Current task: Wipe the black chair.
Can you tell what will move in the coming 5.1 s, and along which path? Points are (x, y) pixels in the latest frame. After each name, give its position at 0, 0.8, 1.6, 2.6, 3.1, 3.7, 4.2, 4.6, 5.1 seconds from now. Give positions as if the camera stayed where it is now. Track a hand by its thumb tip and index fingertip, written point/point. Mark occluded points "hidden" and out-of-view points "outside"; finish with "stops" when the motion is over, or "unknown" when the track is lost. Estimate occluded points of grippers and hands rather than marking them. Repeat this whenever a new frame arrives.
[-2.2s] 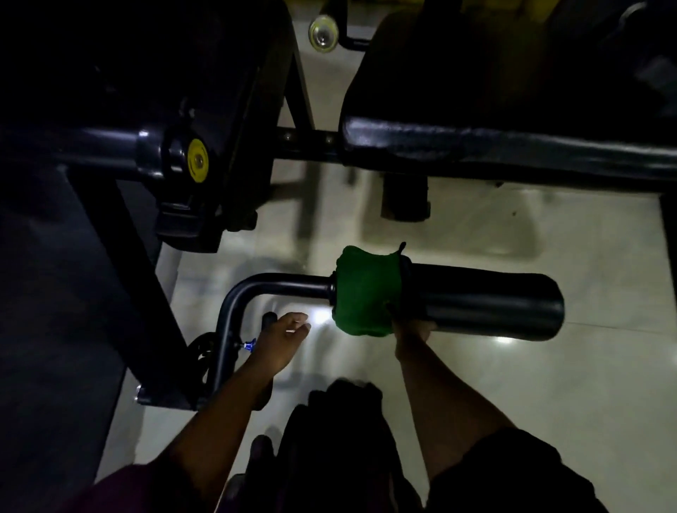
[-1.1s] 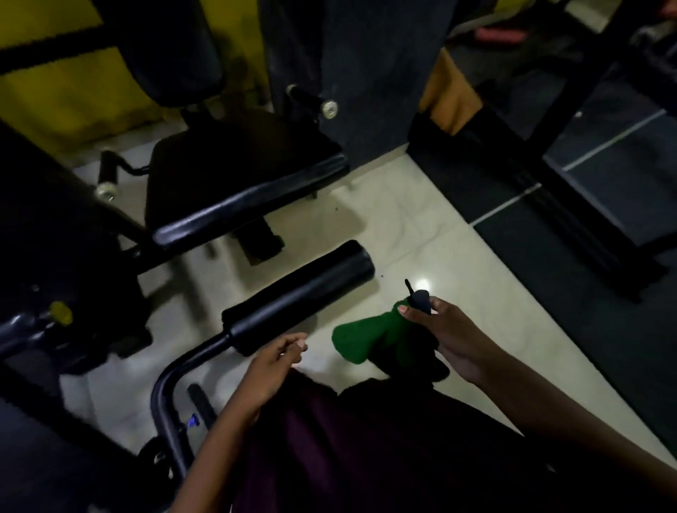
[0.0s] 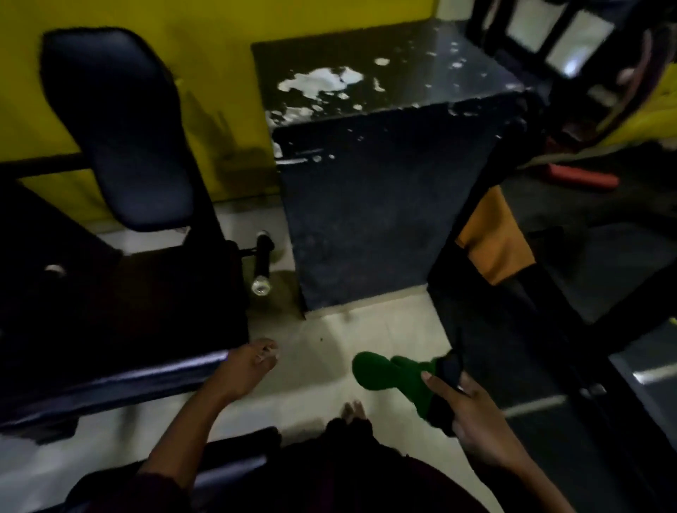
green and black towel: (410, 383) (171, 261) outside (59, 188) (112, 108) (53, 28) (96, 74) (123, 128) (119, 59)
left hand: (271, 355)/(274, 347) (111, 292)/(129, 287) outside (13, 150)/(22, 143) outside (40, 118)/(36, 116) (54, 124)/(50, 117) (58, 123)/(51, 115) (77, 126)/(51, 114)
right hand: (412, 366)/(410, 360) (152, 220)/(139, 228) outside (44, 178)/(51, 149) (101, 90)/(90, 64) (46, 28)/(14, 13) (75, 102)/(45, 75) (117, 143)/(92, 138) (116, 67)/(88, 55)

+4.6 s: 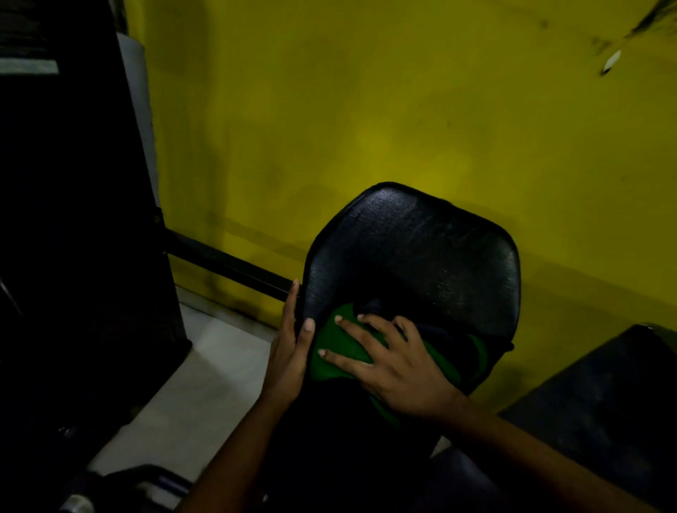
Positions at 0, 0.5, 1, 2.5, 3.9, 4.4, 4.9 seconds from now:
green and black towel: (386, 349) (461, 258) (415, 388) (353, 398) (335, 371) (304, 439) outside
left hand: (314, 318)/(298, 276) (329, 322)/(300, 276) (330, 324)/(299, 280) (288, 386)/(289, 351) (265, 403)/(268, 376) outside outside
right hand: (358, 363)/(327, 337) (447, 267)/(422, 234) (390, 411)/(378, 371) (335, 412)/(306, 387) (302, 381)/(283, 339) (266, 467)/(239, 430) outside/(298, 494)

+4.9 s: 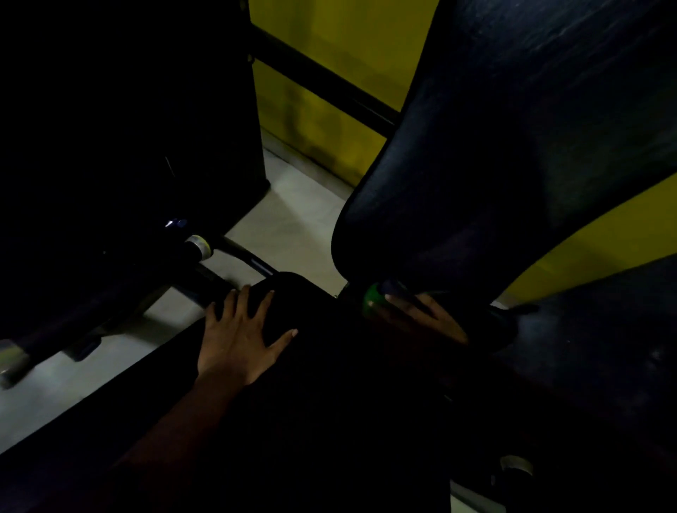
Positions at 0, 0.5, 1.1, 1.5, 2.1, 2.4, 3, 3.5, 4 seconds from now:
green and black towel: (407, 309) (380, 261) (468, 320) (419, 270) (414, 280) (388, 265) (511, 153) (504, 214) (491, 150)
left hand: (292, 329)/(270, 289) (297, 333)/(272, 287) (362, 398)/(330, 336) (359, 393)/(330, 337) (355, 380)/(325, 345) (322, 295)/(302, 263) (382, 158)/(384, 149) (392, 174)/(385, 146) (418, 102)/(397, 85)
right hand: (391, 305)/(375, 282) (352, 293)/(327, 260) (443, 337)/(421, 326) (392, 300)/(366, 261) (392, 301)/(364, 288) (368, 287)/(350, 274) (485, 167)/(458, 116) (493, 226)/(463, 194) (460, 173)/(422, 130)

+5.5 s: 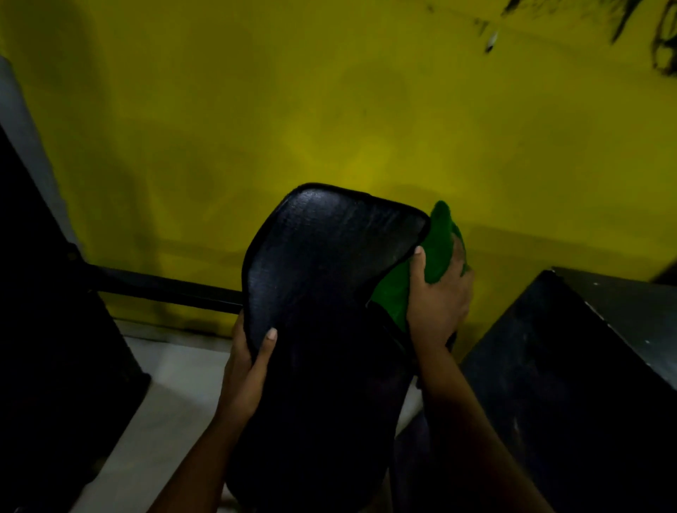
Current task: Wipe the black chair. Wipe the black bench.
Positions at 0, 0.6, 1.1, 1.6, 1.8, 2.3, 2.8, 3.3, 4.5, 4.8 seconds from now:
green and black towel: (421, 273) (398, 405) (343, 332) (293, 459) outside outside hidden hidden hidden hidden
left hand: (272, 324)/(252, 302) (269, 330)/(248, 303) (256, 337)/(246, 308) (239, 421)/(231, 397) (216, 506)/(205, 476) outside unknown
right hand: (421, 252)/(457, 242) (392, 387)/(421, 366) (311, 344)/(326, 303) (291, 503)/(270, 468) outside outside unknown

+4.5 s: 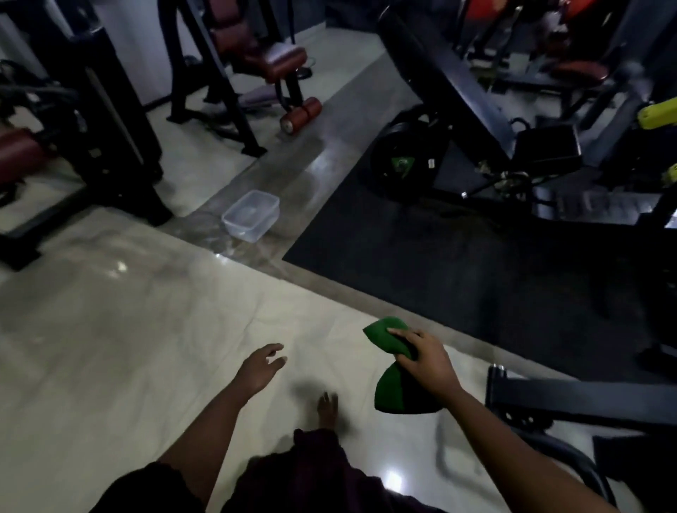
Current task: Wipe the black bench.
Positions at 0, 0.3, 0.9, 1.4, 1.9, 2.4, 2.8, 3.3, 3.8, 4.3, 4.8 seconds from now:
green and black towel: (398, 368) (404, 260) (447, 148) (453, 65) (450, 33) (428, 8) (408, 18) (416, 6) (404, 10) (406, 6) (425, 23)
left hand: (286, 358)/(285, 346) (321, 238)/(320, 234) (382, 140)/(381, 140) (401, 73)/(396, 77) (414, 35)/(400, 42) (415, 25)/(401, 30) (415, 30)/(401, 32) (415, 30)/(402, 30) (413, 23)/(397, 26) (414, 20)/(404, 15) (415, 21)/(404, 16)
right hand: (398, 355)/(388, 328) (407, 246)/(404, 226) (448, 142)/(449, 126) (455, 62)/(454, 52) (451, 30)/(446, 19) (427, 4)/outside (404, 19)/(399, 9) outside (400, 6)/outside outside (419, 14)/(422, 8)

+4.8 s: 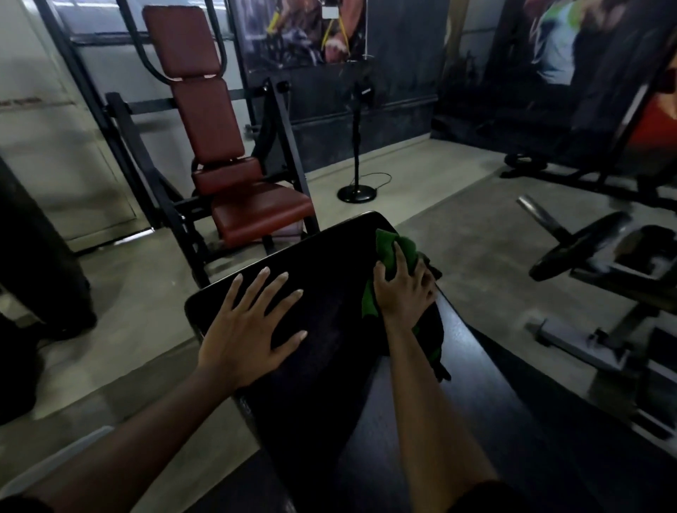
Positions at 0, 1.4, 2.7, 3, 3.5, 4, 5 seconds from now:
green and black towel: (398, 286) outside (381, 293) (455, 327) (511, 436) (356, 452) (445, 436)
left hand: (302, 329)/(293, 291) (304, 399)/(315, 362) (299, 392)/(317, 356) (300, 391)/(323, 354) (300, 390)/(319, 356) (316, 434)/(329, 388) (385, 503)/(368, 450)
right hand: (380, 265)/(400, 245) (424, 509)/(449, 496) (369, 277)/(378, 254) (447, 308)/(461, 298) (489, 423)/(518, 421) (324, 456)/(358, 426) (412, 416)/(430, 387)

